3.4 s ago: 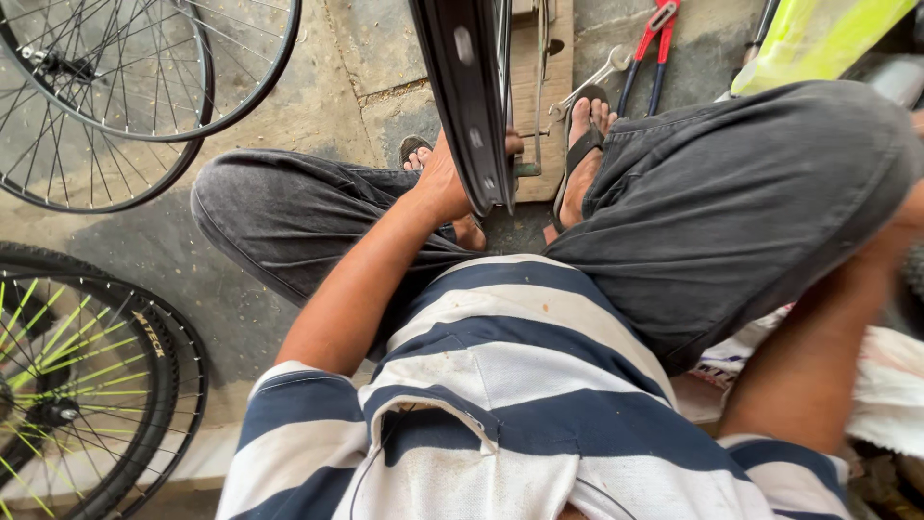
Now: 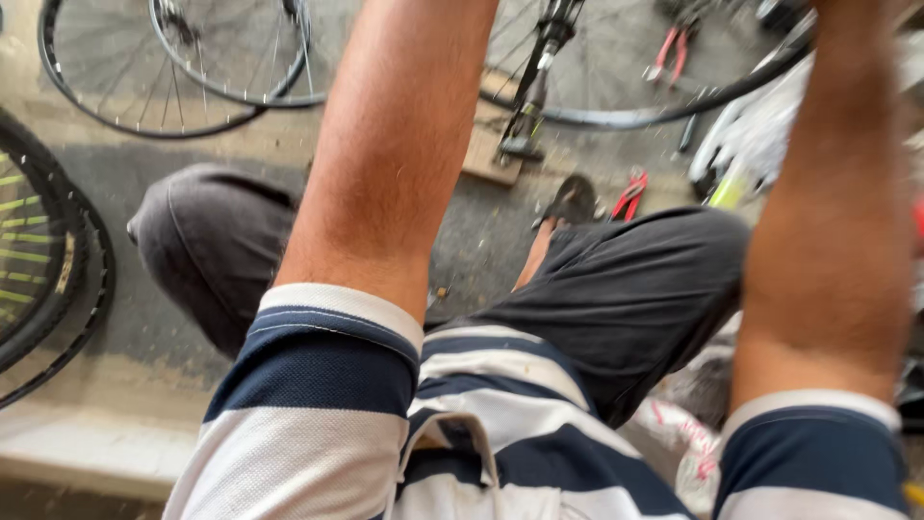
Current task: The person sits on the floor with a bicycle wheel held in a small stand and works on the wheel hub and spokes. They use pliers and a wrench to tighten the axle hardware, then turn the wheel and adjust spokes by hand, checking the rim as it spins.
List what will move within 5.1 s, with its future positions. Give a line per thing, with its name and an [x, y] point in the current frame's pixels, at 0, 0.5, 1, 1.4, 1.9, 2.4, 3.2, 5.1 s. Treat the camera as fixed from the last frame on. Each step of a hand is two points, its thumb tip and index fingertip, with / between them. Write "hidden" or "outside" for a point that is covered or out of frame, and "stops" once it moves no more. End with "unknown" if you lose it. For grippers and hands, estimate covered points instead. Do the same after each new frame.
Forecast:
black spoked bicycle wheel: hidden outside outside outside outside outside outside [567, 27]

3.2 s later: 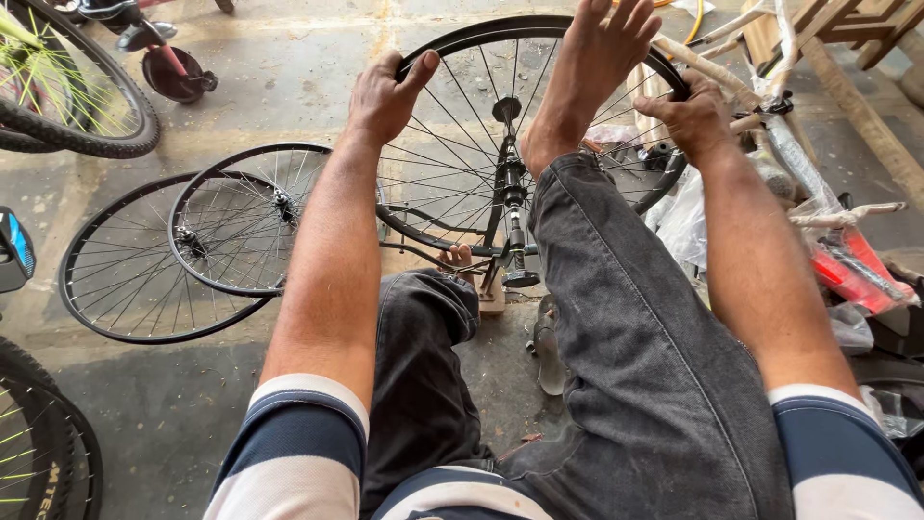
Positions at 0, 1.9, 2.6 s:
black spoked bicycle wheel: [520, 152] [519, 196] [519, 196]
left hand: [440, 50]/[412, 82] [344, 215]/[331, 211] [363, 298]/[361, 293]
right hand: [631, 97]/[659, 105] [623, 176]/[648, 172] [636, 350]/[648, 359]

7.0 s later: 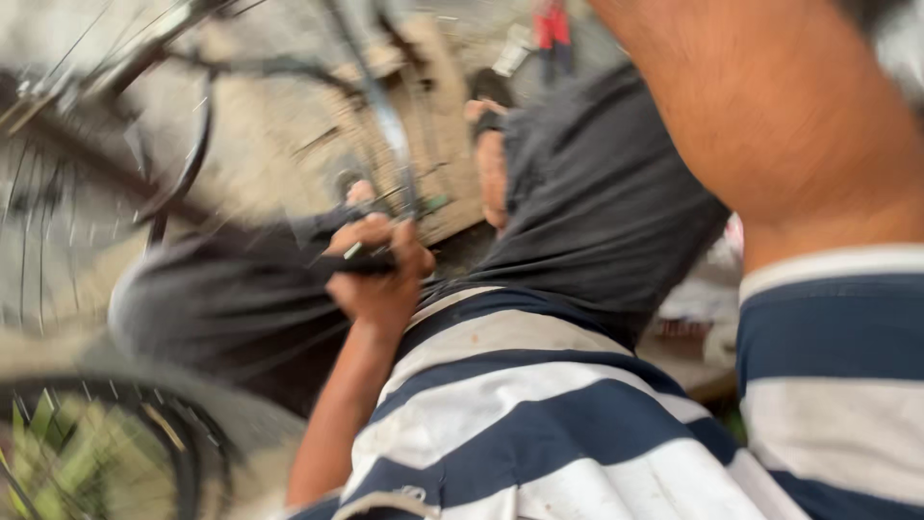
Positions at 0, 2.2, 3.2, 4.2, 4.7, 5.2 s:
black spoked bicycle wheel: [144, 101] [414, 84] [436, 43] [444, 34] [472, 12] [454, 11]
round silver spoke wrench: hidden hidden hidden [470, 80] [449, 123] [455, 113]
left hand: [415, 223]/[392, 230] [270, 77]/[256, 42] [417, 234]/[393, 214] [425, 218]/[413, 206] [416, 107]/[373, 61] [385, 98]/[386, 82]
right hand: [510, 41]/[520, 27] [607, 237]/[607, 220] [441, 109]/[446, 98] [468, 88]/[464, 78] [446, 118]/[437, 111] [454, 124]/[434, 108]

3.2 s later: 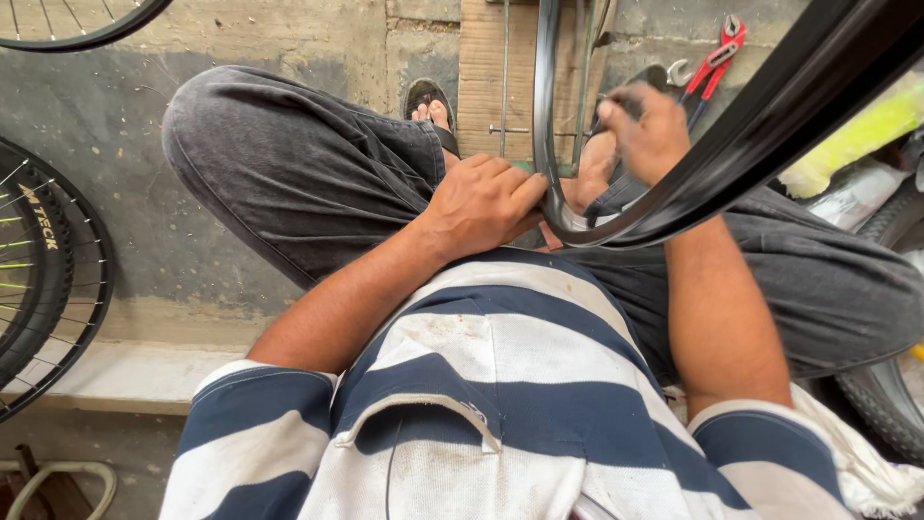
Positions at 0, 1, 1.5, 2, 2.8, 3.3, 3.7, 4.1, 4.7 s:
black spoked bicycle wheel: [707, 79] [708, 70] [726, 60] [734, 59] [726, 66] [741, 30] outside outside outside
round silver spoke wrench: hidden [638, 93] [608, 125] [629, 126] [589, 130] [596, 153] [603, 179] [596, 161] [596, 166]
left hand: [540, 218]/[534, 188] [546, 203]/[543, 185] [601, 95]/[581, 12] [598, 75]/[605, 58] [594, 86]/[599, 72] [605, 110]/[581, 95] [582, 180]/[614, 167] [618, 168]/[597, 120] [607, 74]/[596, 74]
right hand: [605, 105]/[611, 96] [631, 99]/[633, 87] [611, 121]/[604, 106] [618, 133]/[612, 106] [589, 133]/[587, 115] [569, 176]/[586, 165] [618, 218]/[631, 199] [592, 204]/[606, 192] [604, 175]/[609, 144]

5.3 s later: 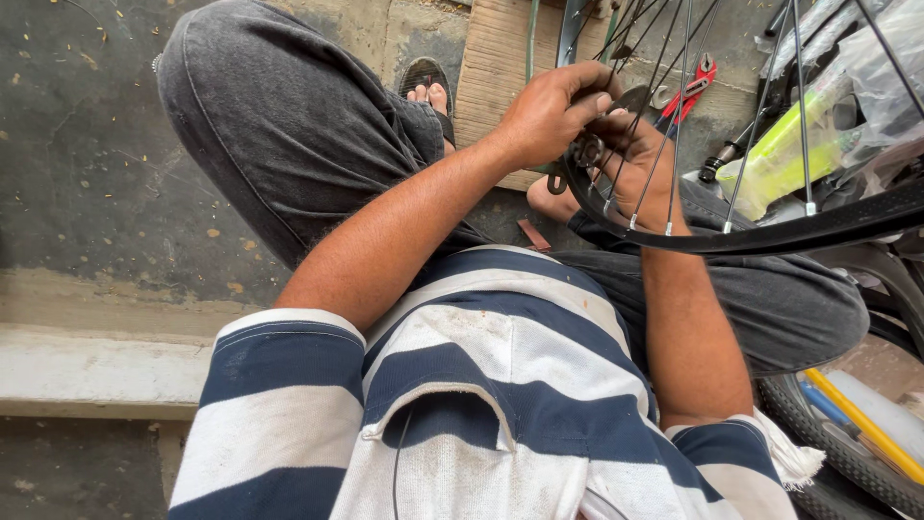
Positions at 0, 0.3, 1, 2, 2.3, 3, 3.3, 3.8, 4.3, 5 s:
black spoked bicycle wheel: [751, 87] [751, 93] [777, 49] [761, 61] [745, 95] [739, 98] [738, 102] [753, 81] [750, 93] [744, 98]
round silver spoke wrench: [586, 149] [593, 148] [604, 174] [588, 151] [597, 141] [587, 154] [591, 154] [615, 191] [591, 152] [588, 145]
left hand: [607, 101]/[613, 89] [601, 164]/[596, 135] [630, 191]/[616, 181] [595, 105]/[580, 68] [609, 113]/[599, 53] [621, 118]/[613, 61] [620, 117]/[612, 62] [650, 130]/[631, 86] [626, 124]/[611, 57] [599, 83]/[606, 7]
right hand: [589, 147]/[591, 128] [596, 171]/[600, 147] [602, 218]/[612, 210] [587, 169]/[584, 138] [600, 147]/[603, 115] [611, 157]/[594, 132] [582, 166]/[580, 136] [635, 194]/[612, 146] [582, 172]/[587, 145] [589, 160]/[589, 128]

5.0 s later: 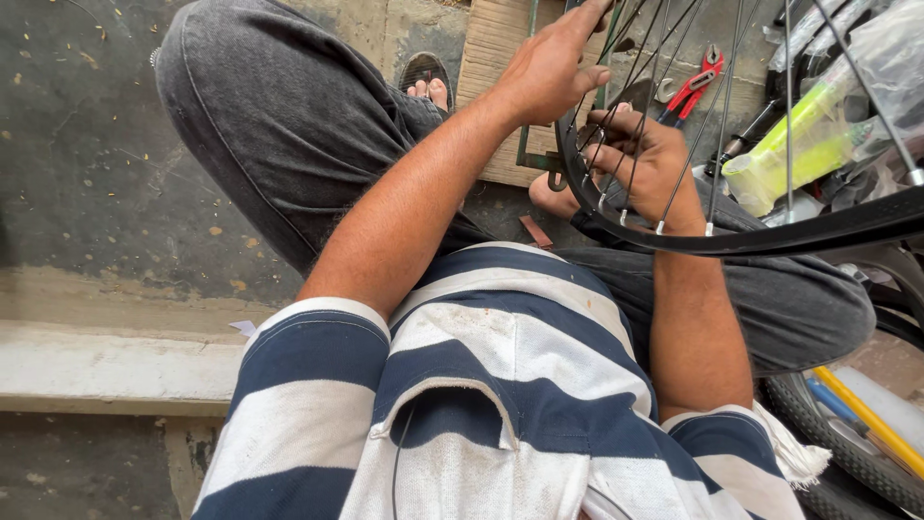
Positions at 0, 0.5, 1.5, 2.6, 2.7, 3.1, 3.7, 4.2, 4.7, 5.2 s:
black spoked bicycle wheel: [751, 87] [749, 84] [693, 65] [696, 96] [696, 99] [705, 99] [694, 104] stops
round silver spoke wrench: [592, 137] [589, 138] [550, 119] hidden hidden hidden hidden hidden hidden hidden
left hand: [603, 74]/outside [604, 72]/outside [582, 37]/[575, 23] [534, 203]/[550, 174] [535, 201]/[550, 174] [562, 224]/[564, 187] [539, 206]/[548, 180] [543, 211]/[553, 181] [547, 211]/[557, 181] [555, 224]/[560, 189]
right hand: [592, 152]/[593, 119] [573, 147]/[586, 133] [558, 128]/[549, 107] [621, 106]/[606, 94] [620, 112]/[606, 99] [580, 143]/[580, 129] [580, 139]/[580, 127] [579, 136]/[576, 129] stops

